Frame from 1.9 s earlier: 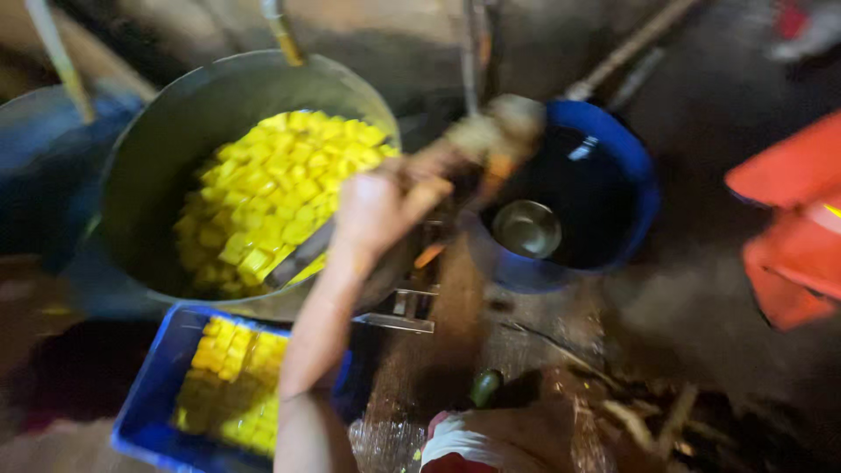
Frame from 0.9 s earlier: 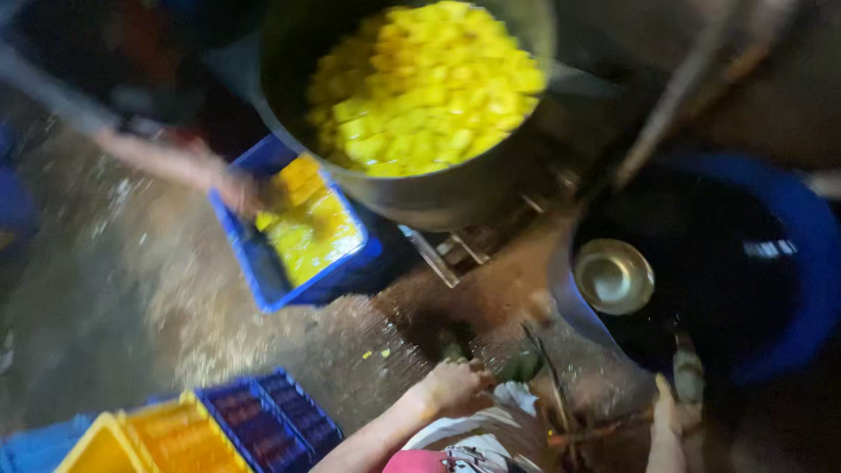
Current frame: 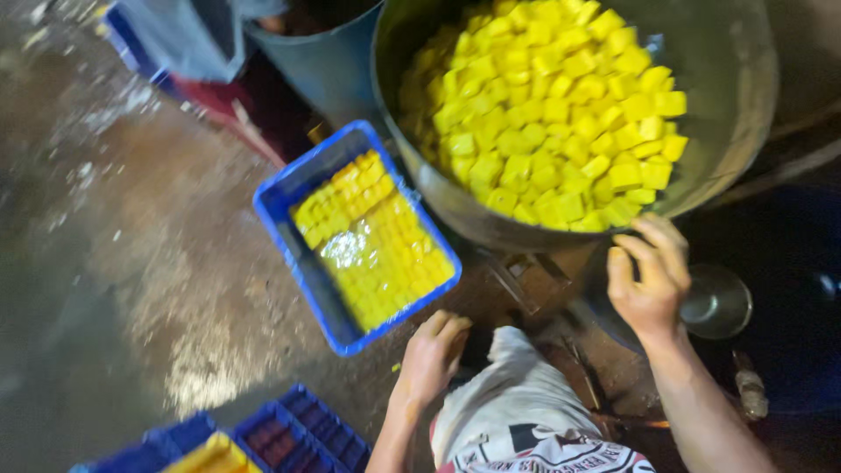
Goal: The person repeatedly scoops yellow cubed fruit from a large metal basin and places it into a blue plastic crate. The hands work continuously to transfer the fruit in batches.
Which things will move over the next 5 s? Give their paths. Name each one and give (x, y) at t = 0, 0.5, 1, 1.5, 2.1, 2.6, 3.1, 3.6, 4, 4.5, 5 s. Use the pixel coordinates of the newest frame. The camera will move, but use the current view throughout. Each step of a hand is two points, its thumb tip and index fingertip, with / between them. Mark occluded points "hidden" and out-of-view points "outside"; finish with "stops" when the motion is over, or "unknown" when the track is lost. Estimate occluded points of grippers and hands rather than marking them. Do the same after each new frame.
handful of yellow cubes: hidden hidden hidden hidden (493, 8) (366, 188) (346, 288) (373, 311) (339, 342) hidden hidden
left hand: (465, 342)/(469, 329) (505, 126)/(507, 117) (526, 151)/(513, 135) (499, 134)/(505, 119) (505, 29)/(503, 28) (330, 195)/(333, 183) (341, 281)/(361, 253) (366, 344)/(374, 337) (367, 314)/(363, 332) (497, 148)/(494, 148) (495, 204)/(495, 179)
right hand: (620, 251)/(621, 246) (555, 126)/(542, 117) (558, 130)/(546, 120) (527, 93)/(516, 83) (540, 144)/(542, 135) (454, 197)/(416, 176) (346, 289)/(333, 284) (378, 324)/(381, 300) (419, 281)/(412, 279) (524, 139)/(533, 118) (501, 120)/(494, 108)

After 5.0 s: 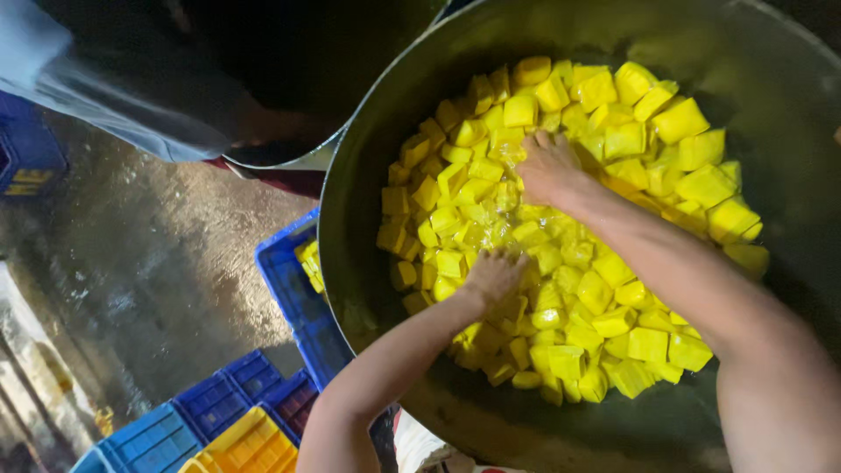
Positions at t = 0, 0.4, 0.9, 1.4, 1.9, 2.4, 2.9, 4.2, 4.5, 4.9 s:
handful of yellow cubes: hidden (583, 153) (451, 196) (309, 395) (346, 394) (378, 401) (441, 335) (389, 357) (357, 383) (315, 416)
small handful of yellow cubes: hidden hidden hidden hidden hidden hidden hidden (525, 260) (509, 265) (342, 393)
left hand: (516, 289)/(521, 255) (521, 207)/(522, 191) (404, 193)/(443, 176) (242, 410)/(276, 377) (295, 399)/(319, 382) (378, 364)/(387, 346) (403, 346)/(401, 338) (376, 354)/(369, 342) (357, 365)/(357, 347) (331, 392)/(332, 363)
right hand: (536, 194)/(530, 173) (588, 155)/(561, 141) (536, 220)/(559, 173) (584, 215)/(574, 194) (575, 232)/(555, 207) (361, 452)/(346, 407) (426, 346)/(438, 323) (526, 272)/(521, 246) (498, 285)/(500, 259) (466, 390)/(454, 335)

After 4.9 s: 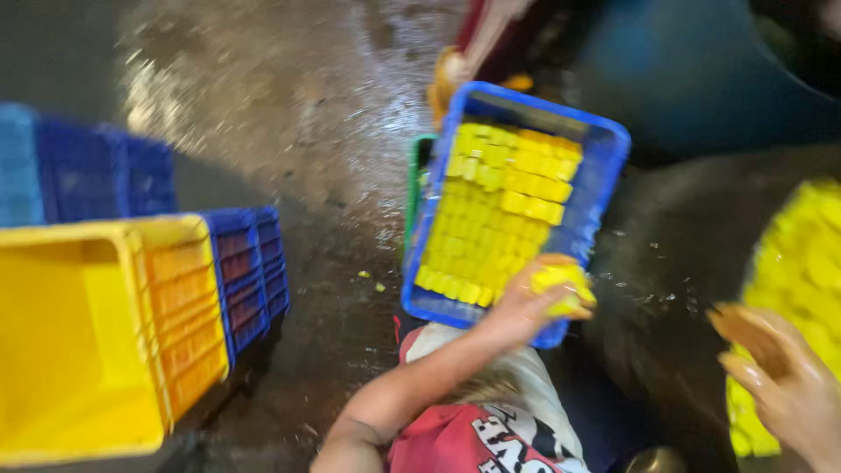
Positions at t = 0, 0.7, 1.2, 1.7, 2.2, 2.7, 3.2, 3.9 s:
handful of yellow cubes: hidden hidden hidden hidden (797, 239) outside (639, 295) (574, 288)
left hand: (559, 281)/(561, 254) (372, 153)/(367, 158) (711, 259)/(704, 255) (642, 271)/(639, 269) (774, 212)/(771, 212) (840, 196)/outside (609, 261)/(640, 252) (554, 252)/(562, 245)
right hand: (723, 365)/(737, 317) (758, 353)/(761, 352) (666, 292)/(672, 278) (688, 268)/(700, 251) (822, 253)/(816, 227) (711, 324)/(699, 303) (630, 278)/(631, 259) (600, 329)/(602, 284)

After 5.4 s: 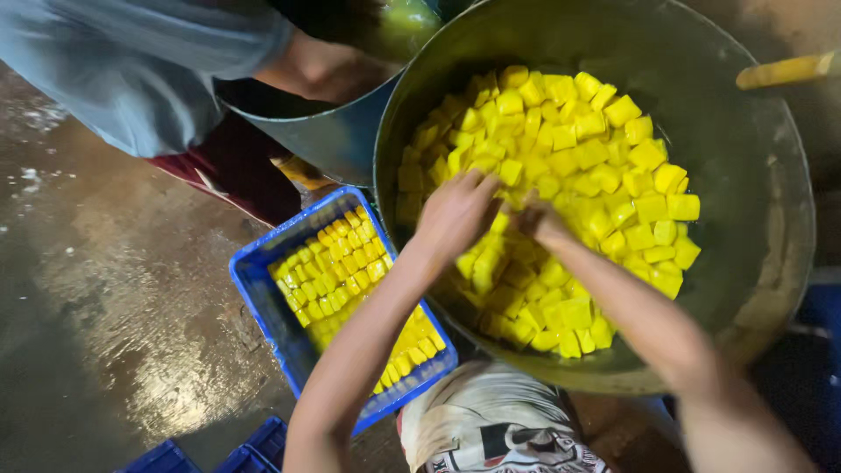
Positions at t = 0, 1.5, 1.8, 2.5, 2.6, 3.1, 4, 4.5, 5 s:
handful of yellow cubes: hidden hidden (464, 140) (458, 223) (437, 249) (405, 344) (409, 344) hidden hidden
left hand: (484, 214)/(482, 201) (469, 175)/(461, 158) (476, 149)/(469, 144) (401, 218)/(456, 194) (379, 247)/(428, 224) (374, 325)/(380, 305) (396, 341)/(392, 324) (452, 331)/(450, 320) (502, 196)/(513, 174)
right hand: (527, 218)/(530, 206) (498, 199)/(499, 164) unknown

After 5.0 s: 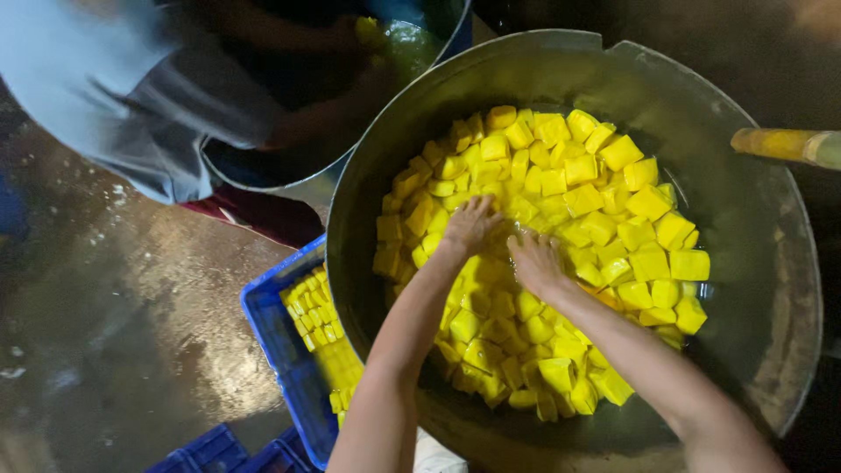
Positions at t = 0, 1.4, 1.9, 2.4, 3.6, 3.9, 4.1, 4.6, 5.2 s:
handful of yellow cubes: hidden (457, 224) (443, 234) (343, 379) (359, 393) (362, 405) hidden hidden hidden
left hand: (488, 236)/(501, 212) (453, 214)/(451, 205) (407, 223)/(436, 211) (309, 355)/(336, 338) (373, 418)/(371, 406) (361, 399)/(351, 384) (384, 354)/(376, 343) (496, 273)/(489, 245) (478, 229)/(478, 219)
right hand: (520, 260)/(513, 239) (543, 195)/(527, 184) (479, 199)/(476, 181) (477, 266)/(479, 239) (333, 393)/(345, 365) (380, 427)/(383, 419) (529, 275)/(528, 260) (516, 263)/(518, 248) (503, 199)/(497, 183)

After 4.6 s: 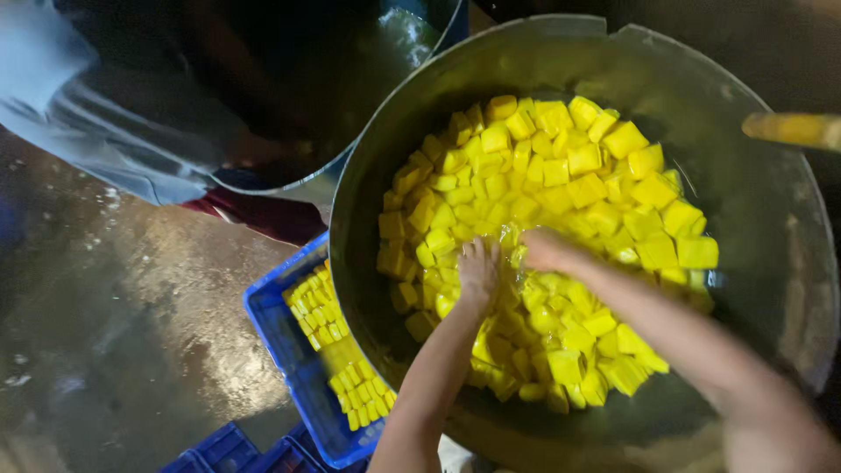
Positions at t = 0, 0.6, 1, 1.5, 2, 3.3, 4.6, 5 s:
handful of yellow cubes: hidden (497, 204) (489, 190) (343, 309) (333, 395) (375, 389) hidden hidden
left hand: (501, 272)/(494, 243) (483, 227)/(484, 216) (461, 171)/(487, 164) (304, 298)/(333, 280) (326, 379)/(331, 358) (374, 383)/(367, 371) (465, 261)/(469, 249) (466, 239)/(458, 221)
right hand: (522, 262)/(524, 247) (510, 196)/(505, 180) (501, 194)/(493, 166) (523, 249)/(525, 229) (339, 430)/(325, 398) (373, 404)/(373, 395) (495, 179)/(487, 165) (601, 143)/(566, 133)

